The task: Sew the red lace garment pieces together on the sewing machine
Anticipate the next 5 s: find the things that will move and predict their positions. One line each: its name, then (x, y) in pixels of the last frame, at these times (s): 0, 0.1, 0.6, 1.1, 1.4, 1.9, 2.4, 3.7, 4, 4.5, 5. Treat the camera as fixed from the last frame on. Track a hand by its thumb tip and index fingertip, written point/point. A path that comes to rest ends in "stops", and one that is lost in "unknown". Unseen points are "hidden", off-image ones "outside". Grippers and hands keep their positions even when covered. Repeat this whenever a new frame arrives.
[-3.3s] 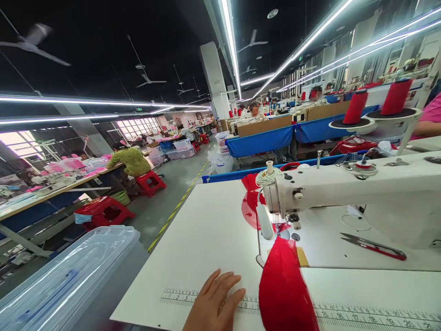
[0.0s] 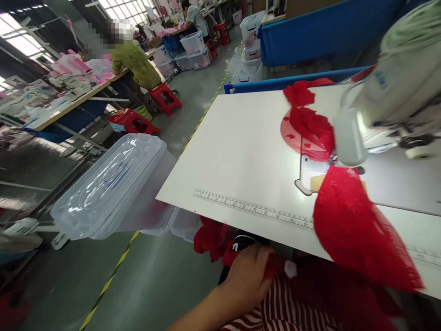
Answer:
red lace garment piece: (355, 230) (355, 230) (376, 227) (383, 225) (385, 223) (396, 225) (385, 227) (407, 217) (391, 227) (380, 233) (362, 218)
left hand: (259, 271)/(267, 251) (249, 258)/(254, 237) (287, 274)/(291, 268) (335, 205)/(323, 217) (350, 195)/(358, 202) (361, 216)/(340, 202) (329, 208)/(318, 187) (370, 198)/(345, 202) (337, 199)/(338, 188) (330, 195)/(337, 194) (320, 163)/(323, 168)

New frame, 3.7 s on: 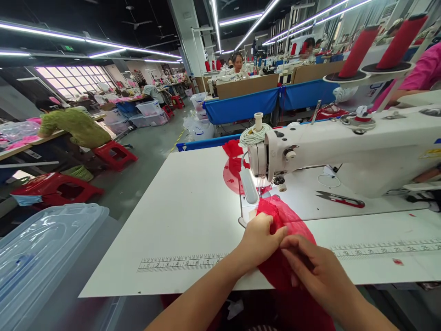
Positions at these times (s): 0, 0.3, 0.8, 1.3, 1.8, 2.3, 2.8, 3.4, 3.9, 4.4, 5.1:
red lace garment piece: (286, 234) (287, 245) (285, 251) (276, 245) (282, 248) (281, 249) (281, 247) (282, 245) (281, 243) (285, 241) (285, 241)
left hand: (282, 223)/(268, 231) (267, 230)/(263, 221) (261, 228)/(264, 225) (250, 203)/(253, 207) (257, 214)/(262, 211) (257, 214)/(260, 209) (257, 214)/(260, 207) (258, 213)/(259, 207) (258, 211)/(258, 208) (268, 225)/(264, 217) (263, 229)/(263, 215)
right hand: (286, 247)/(282, 251) (299, 242)/(295, 245) (277, 221)/(269, 223) (282, 225)/(274, 227) (281, 221)/(271, 221) (283, 219)/(271, 218) (282, 216)/(273, 218) (280, 213)/(270, 215) (278, 210)/(268, 211) (286, 214)/(270, 213) (285, 219)/(269, 217)

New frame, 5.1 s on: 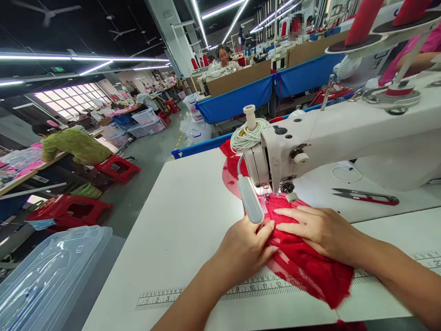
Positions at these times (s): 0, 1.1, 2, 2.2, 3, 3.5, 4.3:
left hand: (275, 246)/(273, 228) (272, 248)/(266, 239) (272, 249)/(263, 242) (272, 250)/(264, 241) (278, 245)/(266, 235) (287, 254)/(274, 218) (286, 254)/(273, 220)
right hand: (300, 230)/(280, 229) (281, 224)/(285, 237) (277, 221)/(278, 229) (277, 218)/(282, 226) (298, 226)/(278, 229) (295, 226)/(284, 232) (299, 225)/(294, 236)

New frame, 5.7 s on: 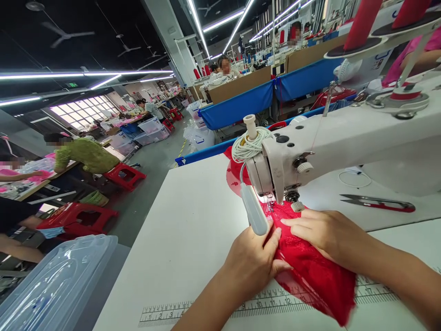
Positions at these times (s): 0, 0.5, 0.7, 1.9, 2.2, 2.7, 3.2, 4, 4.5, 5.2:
red lace garment piece: (307, 262) (304, 256) (303, 253) (302, 250) (293, 242) (287, 238) (286, 226) (289, 216) (292, 214) (291, 214)
red lace garment piece: hidden outside outside outside outside (338, 326) (328, 319) (322, 309) (322, 298) (322, 298)
left hand: (298, 269)/(280, 230) (297, 266)/(279, 225) (297, 263)/(278, 224) (283, 268)/(284, 281) (276, 252)/(284, 261) (284, 263)/(288, 252) (266, 230)/(269, 238) (287, 231)/(267, 225) (281, 224)/(265, 226) (273, 218)/(271, 223)
right hand: (300, 231)/(306, 244) (305, 228)/(300, 238) (303, 225)/(300, 236) unknown

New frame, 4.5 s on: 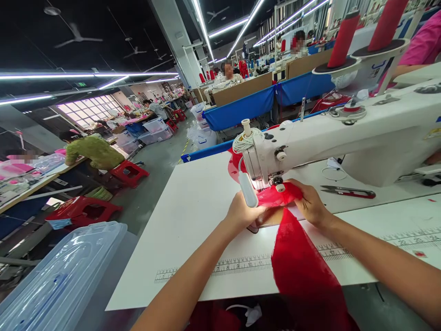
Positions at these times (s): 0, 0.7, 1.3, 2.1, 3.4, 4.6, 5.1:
red lace garment piece: (277, 196) (277, 197) (278, 211) (275, 211) (276, 210) (270, 201) (276, 207)
left hand: (269, 205)/(256, 206) (264, 202)/(262, 206) (260, 207)/(264, 215) (259, 214)/(267, 208) (257, 213)/(264, 207) (257, 210)/(261, 217) (260, 215)/(259, 223)
right hand: (284, 189)/(278, 189) (286, 190)/(277, 191) (289, 206)/(287, 217) (291, 208)/(294, 214) (287, 206)/(290, 213) (278, 198)/(290, 208) (282, 212)/(285, 213)

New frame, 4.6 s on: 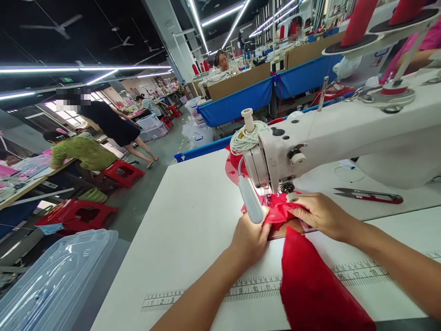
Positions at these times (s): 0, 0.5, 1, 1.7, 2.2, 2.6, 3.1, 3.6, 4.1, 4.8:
red lace garment piece: (278, 211) (285, 219) (284, 224) (283, 222) (280, 205) (282, 206) (285, 220) (284, 223) stops
left hand: (263, 222)/(267, 231) (266, 227)/(265, 238) (256, 233)/(265, 235) (260, 222)/(269, 227) unknown
right hand: (288, 208)/(302, 219) (294, 226)/(298, 227) (301, 222)/(295, 231) (296, 217)/(294, 225) (290, 202)/(291, 205) (300, 200)/(292, 198) (293, 225)/(285, 221) (293, 214)/(294, 228) (290, 222)/(286, 224) (294, 219)/(289, 225)

